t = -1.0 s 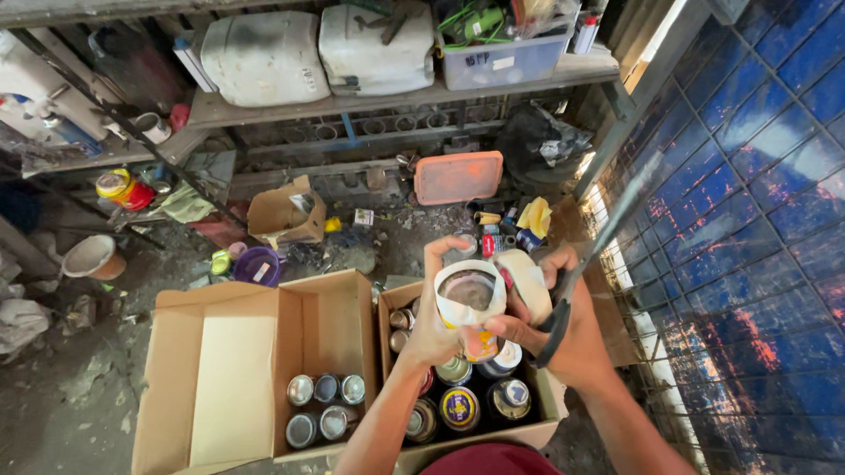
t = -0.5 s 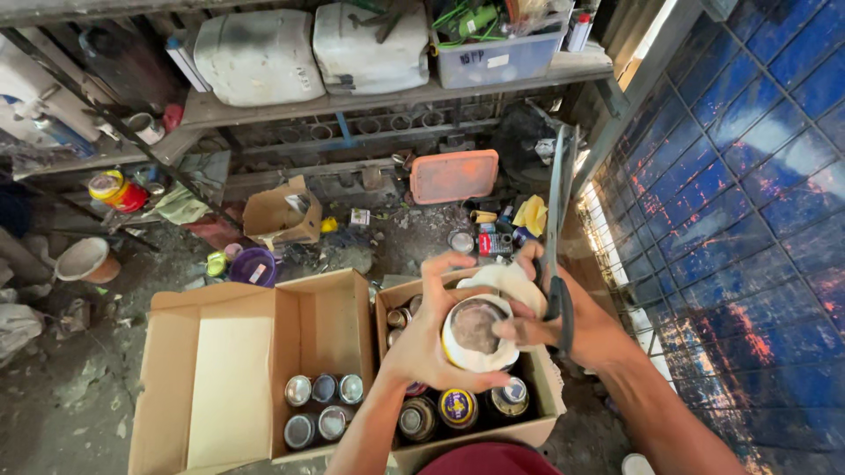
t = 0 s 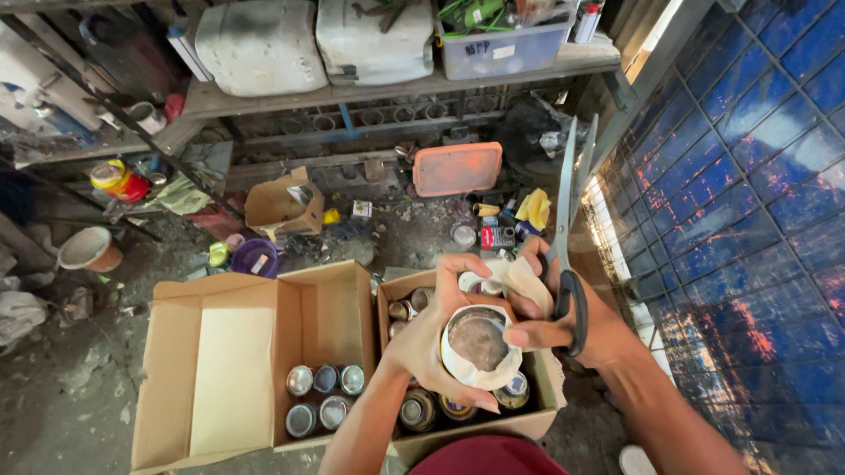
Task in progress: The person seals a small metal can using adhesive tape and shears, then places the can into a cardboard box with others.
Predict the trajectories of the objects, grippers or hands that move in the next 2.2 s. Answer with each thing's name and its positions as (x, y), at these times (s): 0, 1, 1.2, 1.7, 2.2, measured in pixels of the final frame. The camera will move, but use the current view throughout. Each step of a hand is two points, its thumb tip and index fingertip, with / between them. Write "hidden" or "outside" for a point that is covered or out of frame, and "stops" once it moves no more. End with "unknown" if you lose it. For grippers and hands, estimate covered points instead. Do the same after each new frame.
small yellow metal can: (479, 347) (480, 298) (472, 303) (468, 315) (475, 323)
black-handled shears: (562, 251) (585, 265) (578, 261) (564, 241) (573, 251)
left hand: (491, 404)/(481, 273) (519, 344)/(475, 255) (511, 353)/(478, 268) (477, 365)/(468, 287) (466, 367)/(476, 295)
right hand: (510, 340)/(532, 279) (525, 290)/(540, 278) (524, 286)/(548, 263) (516, 287)/(533, 258) (512, 316)/(540, 269)

